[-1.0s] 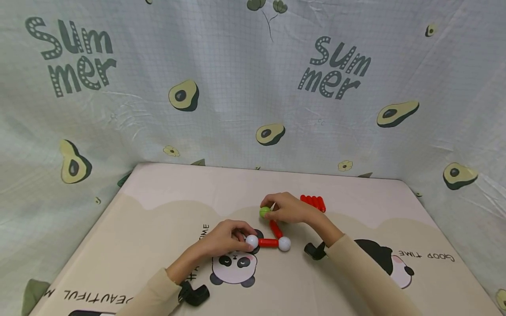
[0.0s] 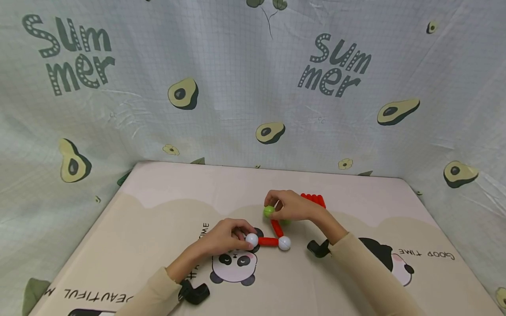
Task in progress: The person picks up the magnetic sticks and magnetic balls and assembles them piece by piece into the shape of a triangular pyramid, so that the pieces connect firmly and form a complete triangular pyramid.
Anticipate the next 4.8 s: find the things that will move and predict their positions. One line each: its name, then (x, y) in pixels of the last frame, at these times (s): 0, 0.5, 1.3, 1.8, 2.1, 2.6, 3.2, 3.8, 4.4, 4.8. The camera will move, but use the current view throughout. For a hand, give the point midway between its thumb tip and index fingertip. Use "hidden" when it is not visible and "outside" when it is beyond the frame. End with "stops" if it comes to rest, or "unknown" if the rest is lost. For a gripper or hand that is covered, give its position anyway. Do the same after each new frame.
red magnetic stick: (322, 201) (322, 201) (322, 201) (322, 201) (322, 201) (322, 203) (323, 203) (325, 203) (324, 195) (305, 191)
right hand: (264, 212) (264, 213) (277, 201) (309, 187) (317, 192) (317, 198) (317, 201) (318, 201) (317, 193) (300, 192)

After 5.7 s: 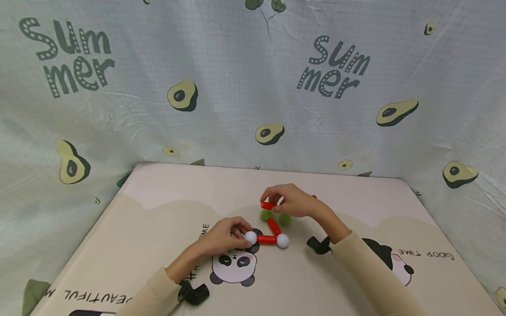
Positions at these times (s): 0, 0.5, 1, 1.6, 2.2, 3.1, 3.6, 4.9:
red magnetic stick: (268, 206) (262, 220) (258, 228) stops
right hand: (264, 206) (259, 220) (256, 227) (260, 216) (260, 217) (264, 209) (292, 202) (315, 198)

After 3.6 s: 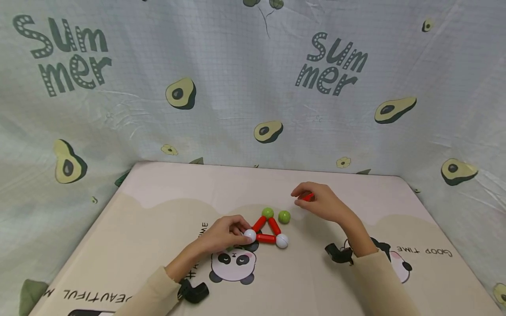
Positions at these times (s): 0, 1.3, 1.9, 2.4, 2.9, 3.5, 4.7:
red magnetic stick: (312, 197) (312, 197) (316, 199) (317, 202) (319, 202) (321, 193) (292, 201)
right hand: (291, 200) (314, 195) (312, 198) (311, 201) (313, 198) (314, 190) (285, 201)

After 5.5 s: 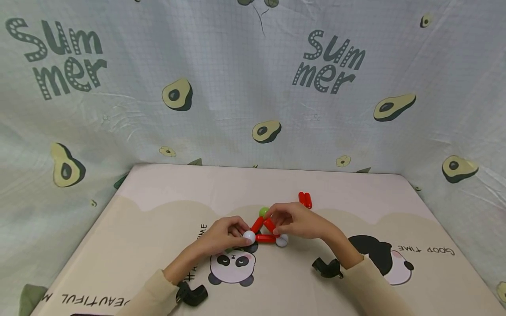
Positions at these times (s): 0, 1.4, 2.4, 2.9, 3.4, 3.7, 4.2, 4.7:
right hand: (266, 225) (268, 223) (268, 222) (268, 221) (282, 208) (293, 197) (311, 188) (307, 196)

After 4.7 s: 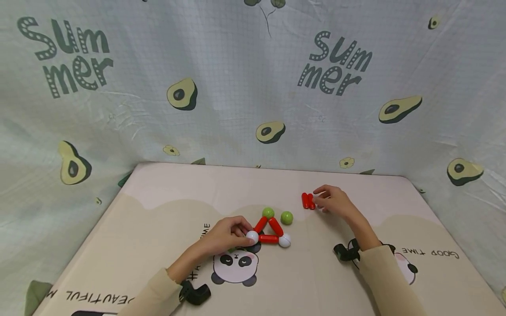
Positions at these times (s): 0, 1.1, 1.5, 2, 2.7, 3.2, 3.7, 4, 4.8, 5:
red magnetic stick: (311, 201) (311, 194) (286, 196) (271, 209) (268, 214) stops
right hand: (310, 197) (306, 195) (282, 199) (267, 209) (263, 213) (266, 213) (282, 199) (297, 191) (298, 199) (299, 199)

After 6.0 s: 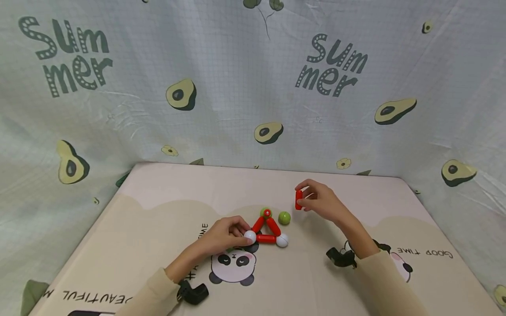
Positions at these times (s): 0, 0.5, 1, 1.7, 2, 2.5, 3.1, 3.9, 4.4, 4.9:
red magnetic stick: (299, 199) (283, 203) (261, 217) (255, 228) stops
right hand: (294, 196) (279, 199) (261, 213) (255, 225) (254, 224) (257, 222) (279, 200) (281, 217) (281, 217) (284, 210)

